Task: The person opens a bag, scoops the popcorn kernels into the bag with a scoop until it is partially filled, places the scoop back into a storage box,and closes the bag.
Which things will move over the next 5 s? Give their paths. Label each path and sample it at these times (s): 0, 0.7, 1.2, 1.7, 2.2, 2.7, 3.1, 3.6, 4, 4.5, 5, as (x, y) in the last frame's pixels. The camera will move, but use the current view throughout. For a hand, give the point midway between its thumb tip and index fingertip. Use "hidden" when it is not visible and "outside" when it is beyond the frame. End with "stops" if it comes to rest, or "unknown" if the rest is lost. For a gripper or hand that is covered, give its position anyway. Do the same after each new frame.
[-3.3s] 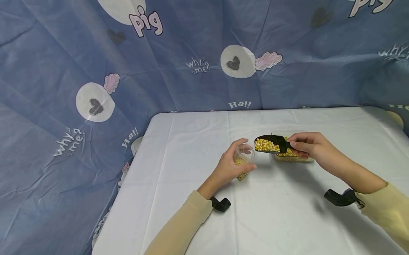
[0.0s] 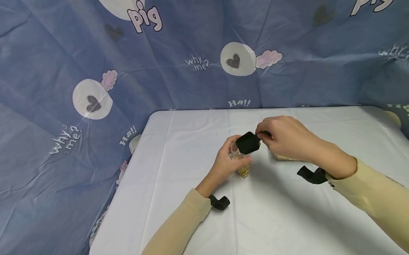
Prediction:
black plastic scoop: (251, 141) (260, 135) (274, 125) (288, 128) (303, 133) (308, 137) (310, 139) (309, 141) (306, 141) (303, 142) (300, 142)
right hand: (255, 137) (265, 129) (281, 122) (294, 125) (309, 130) (313, 133) (314, 136) (312, 137) (309, 137) (306, 138) (302, 138)

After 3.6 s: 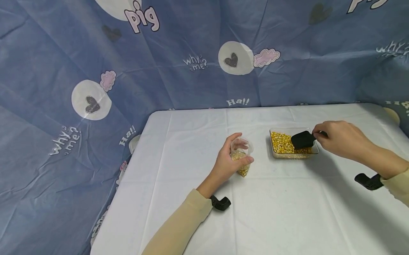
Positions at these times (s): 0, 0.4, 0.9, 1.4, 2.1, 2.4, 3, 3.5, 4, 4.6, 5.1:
black plastic scoop: (307, 139) (304, 139) (301, 140) (298, 141) (296, 142) (297, 142) (295, 144) (295, 144) (299, 142) (301, 141) (302, 139)
right hand: (310, 135) (307, 135) (304, 136) (300, 136) (297, 138) (298, 139) (296, 140) (296, 142) (304, 141) (308, 141) (309, 139)

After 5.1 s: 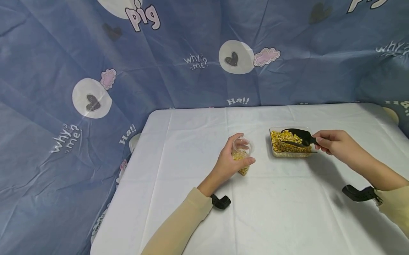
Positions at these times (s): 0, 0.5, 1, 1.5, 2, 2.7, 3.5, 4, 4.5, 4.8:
black plastic scoop: (302, 138) (298, 139) (291, 140) (281, 143) (271, 143) (260, 144) (255, 143) (252, 142) (250, 143) (249, 142)
right hand: (309, 139) (306, 139) (299, 140) (289, 142) (279, 142) (269, 142) (264, 141) stops

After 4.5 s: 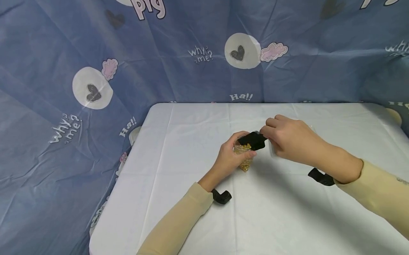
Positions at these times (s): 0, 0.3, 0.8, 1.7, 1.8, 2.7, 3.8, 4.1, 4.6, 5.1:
black plastic scoop: (256, 140) (254, 139) (255, 137) (280, 126) (283, 125) (294, 128) (307, 136) (313, 137) (314, 139) (308, 140)
right hand: (268, 136) (269, 136) (267, 132) (290, 123) (293, 122) (302, 126) (317, 135) (328, 134) (327, 135) (313, 136)

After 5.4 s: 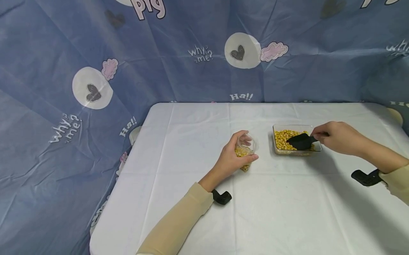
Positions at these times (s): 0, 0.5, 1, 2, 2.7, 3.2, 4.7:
black plastic scoop: (305, 141) (299, 142) (296, 142) (299, 140) (301, 138) (303, 136) (300, 134)
right hand: (308, 137) (303, 139) (299, 142) (306, 138) (309, 137) (311, 137) (308, 136)

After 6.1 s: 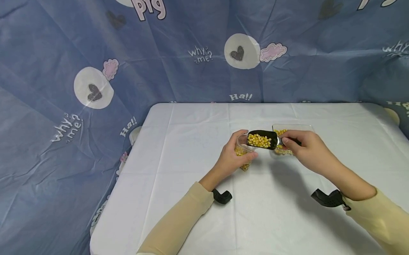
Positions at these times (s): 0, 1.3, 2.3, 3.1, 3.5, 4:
black plastic scoop: (267, 140) (259, 139) (263, 137) (278, 129) (289, 124) (294, 130)
right hand: (275, 140) (270, 139) (272, 137) (289, 127) (300, 123) (301, 126)

